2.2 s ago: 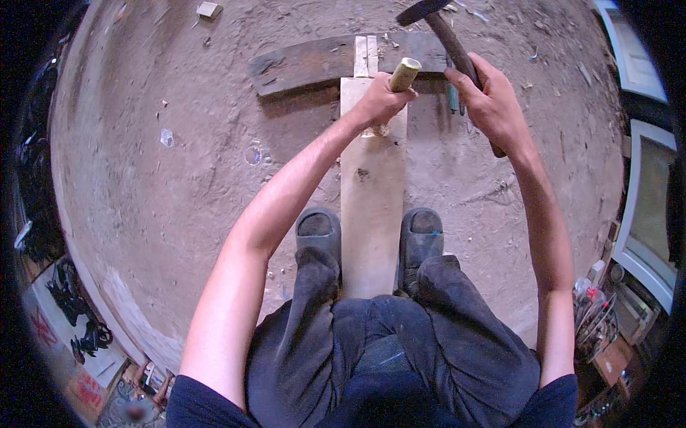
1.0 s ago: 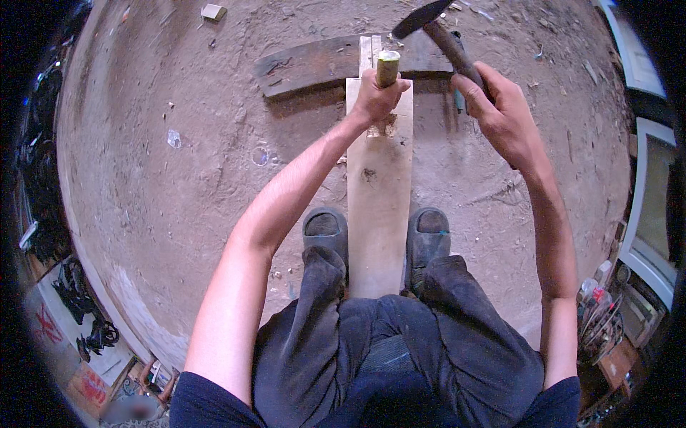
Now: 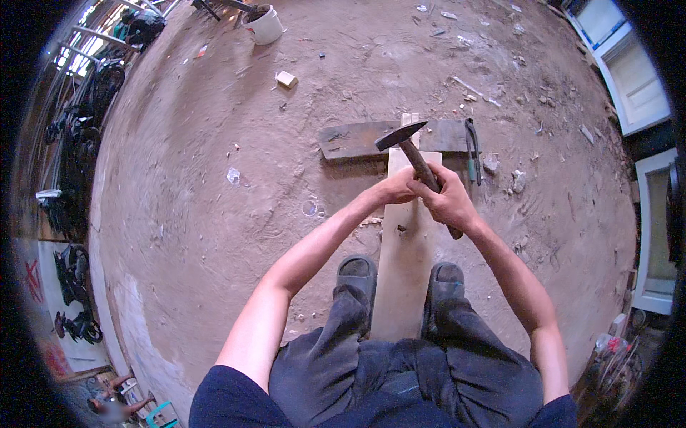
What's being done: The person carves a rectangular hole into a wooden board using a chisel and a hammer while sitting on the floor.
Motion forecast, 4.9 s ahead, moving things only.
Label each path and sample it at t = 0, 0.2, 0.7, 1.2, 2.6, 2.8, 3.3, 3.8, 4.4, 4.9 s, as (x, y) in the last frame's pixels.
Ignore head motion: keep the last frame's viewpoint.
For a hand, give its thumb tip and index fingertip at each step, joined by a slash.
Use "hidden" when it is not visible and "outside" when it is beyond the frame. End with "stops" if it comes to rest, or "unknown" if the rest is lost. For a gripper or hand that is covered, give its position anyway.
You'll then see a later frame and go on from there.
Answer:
hammer with dark wooden handle: (422, 171) (417, 174) (416, 184) (438, 177) (430, 185) (428, 184) (427, 187) (422, 193) stops
left hand: (431, 193)/(437, 183) (415, 198)/(421, 187) (314, 44)/(328, 28) (118, 229)/(126, 15) (406, 209)/(413, 170) (424, 212)/(427, 182) (432, 201)/(435, 197) (428, 209)/(431, 201) stops
right hand: (410, 184)/(414, 176) (405, 188)/(407, 185) (403, 199)/(405, 195) (425, 184)/(431, 188) (417, 195)/(418, 193) (416, 192)/(417, 191) (414, 196)/(417, 190) (412, 205)/(412, 186) stops

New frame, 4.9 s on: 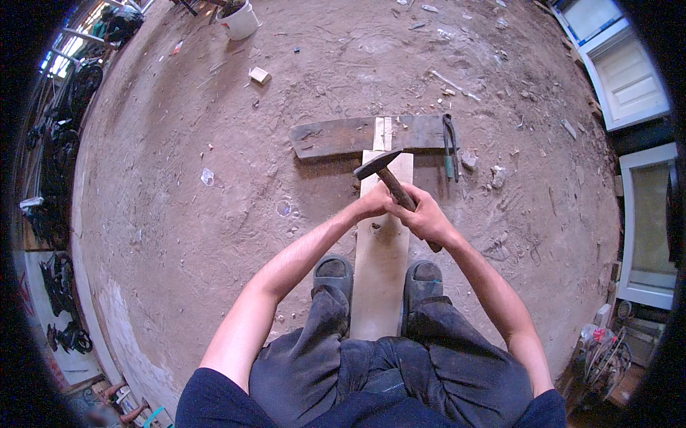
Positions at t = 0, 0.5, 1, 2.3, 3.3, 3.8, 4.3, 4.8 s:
hammer with dark wooden handle: (400, 194) (400, 195) (399, 194) (398, 197) (397, 204) (415, 195) (422, 194) (453, 175)
chisel with pale yellow handle: hidden hidden hidden hidden hidden (402, 195) (401, 191) (398, 174)
left hand: (406, 210)/(410, 201) (408, 208)/(411, 200) (408, 208)/(411, 201) (410, 208)/(403, 203) (408, 211)/(404, 205) (412, 203)/(418, 198) (412, 202)/(419, 194) (423, 181)/(408, 183)
right hand: (389, 208)/(389, 189) (388, 209)/(388, 187) (389, 210)/(388, 189) (388, 210)/(389, 192) (394, 218)/(396, 204) (407, 211)/(407, 193) (413, 207)/(411, 191) (442, 189)/(438, 169)

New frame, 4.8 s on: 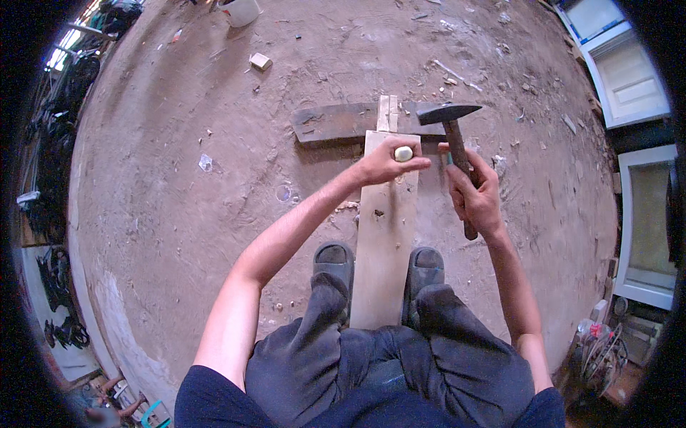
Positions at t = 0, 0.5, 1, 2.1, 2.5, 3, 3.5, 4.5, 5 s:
hammer with dark wooden handle: (459, 156) (467, 155) (465, 157) (457, 167) (464, 177) (448, 180) (489, 182) (442, 180) (442, 179)
chisel with pale yellow handle: (402, 156) (386, 143) (384, 137) (408, 158) (410, 157) (398, 151) (406, 161) (399, 153) (408, 161)
left hand: (427, 164)/(412, 166) (416, 144)/(395, 157) (405, 133)/(396, 146) (429, 160)/(413, 165) (428, 161)/(419, 161) (420, 159)/(409, 163) (420, 162)/(408, 168) (417, 158)/(418, 155) (424, 162)/(418, 164)
right hand: (448, 169)/(443, 151) (458, 167)/(453, 149) (457, 167)/(453, 151) (453, 180)/(460, 170) (448, 186)/(456, 184) (442, 186)/(446, 188) (466, 181)/(466, 192) (434, 185)/(438, 187) (432, 180)/(438, 187)

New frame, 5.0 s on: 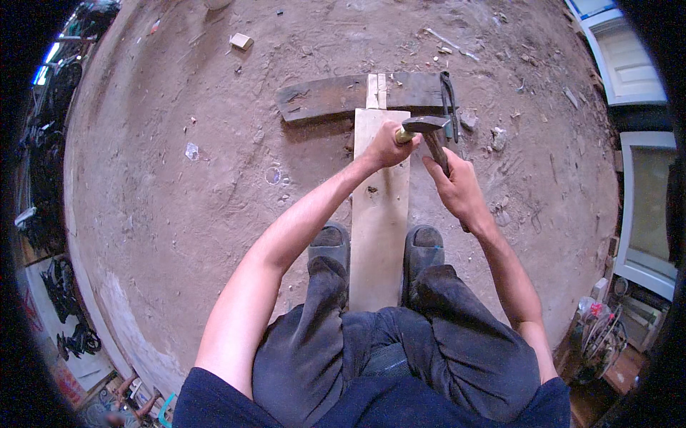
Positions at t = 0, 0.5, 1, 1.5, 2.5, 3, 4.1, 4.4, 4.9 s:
hammer with dark wooden handle: (438, 156) (489, 184) (436, 162) (452, 154) (472, 140) (429, 175) (422, 164) (429, 154) (429, 167)
chisel with pale yellow handle: (401, 136) (397, 144) (404, 152) (381, 130) (393, 139) (401, 163) (385, 143) stops
left hand: (418, 137)/(412, 139) (416, 144)/(403, 151) (417, 157)/(413, 154) (400, 136)/(389, 143) (411, 143)/(398, 150) (413, 164)/(414, 162) (405, 145)/(400, 147) (407, 141)/(401, 143) (407, 147)/(401, 149)
right hand: (427, 158)/(434, 165) (457, 174)/(456, 179) (427, 167)/(433, 170) (437, 161)/(443, 167) (450, 156)/(453, 154) (421, 178)/(426, 179) (416, 171)/(424, 173) (421, 161)/(427, 166) (423, 172)/(427, 175)

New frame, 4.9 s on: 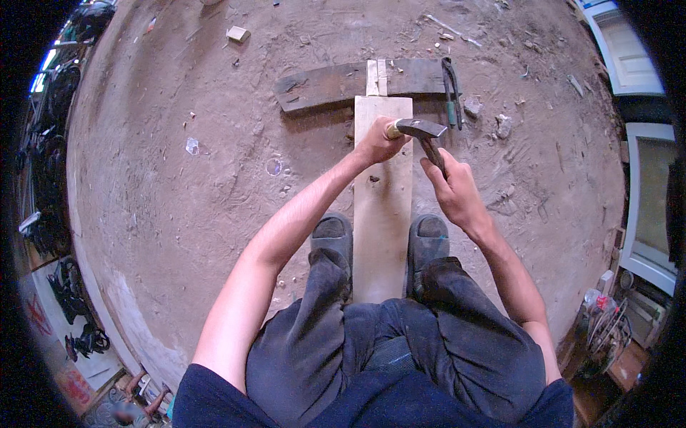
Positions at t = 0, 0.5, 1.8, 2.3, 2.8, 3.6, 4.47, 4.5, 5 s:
hammer with dark wooden handle: (434, 155) (437, 147) (465, 148) (435, 136) (433, 141) (428, 147) (443, 150) (447, 151) (434, 148)
right hand: (428, 161)/(433, 163) (432, 155)/(435, 151) (444, 157)/(447, 152) (426, 143)/(433, 147) (426, 147)/(432, 152) (424, 156)/(430, 158) (434, 162)/(435, 163) (438, 164)/(438, 164) (427, 155)/(432, 158)

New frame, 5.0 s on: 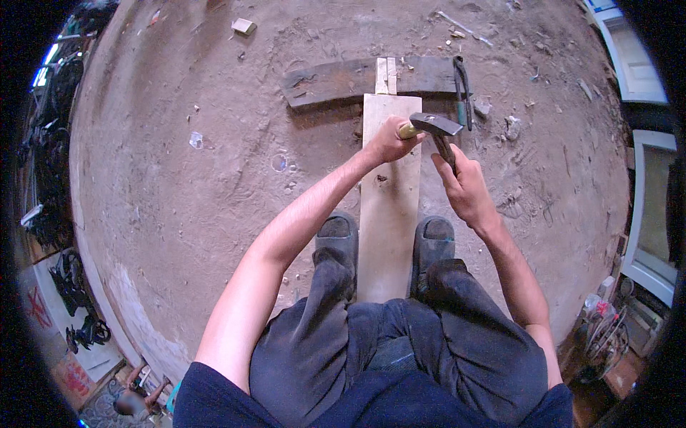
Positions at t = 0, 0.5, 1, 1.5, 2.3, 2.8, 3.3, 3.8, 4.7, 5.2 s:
hammer with dark wooden handle: (445, 150) (450, 134) (472, 155) (450, 148) (473, 155) (437, 163) (442, 144) (451, 158) (447, 147) (455, 158)
chisel with pale yellow handle: (405, 132) (410, 123) (412, 126) (410, 131) (410, 126) (411, 149) (417, 140) (415, 139) (420, 140) (413, 138)
left hand: (423, 137)/(419, 135) (426, 130)/(414, 133) (425, 134)/(414, 135) (426, 135)/(419, 135) (426, 132)/(416, 135) (426, 155)/(424, 148) (427, 146)/(430, 142) (425, 147)/(426, 141) stops
right hand: (437, 158)/(442, 161) (443, 143)/(442, 148) (457, 167)/(453, 159) (438, 156)/(444, 163) (458, 166)/(460, 159) (432, 172)/(442, 172) (433, 151)/(441, 155) (440, 168)/(448, 168) (438, 155)/(443, 158) (443, 167)/(448, 165)

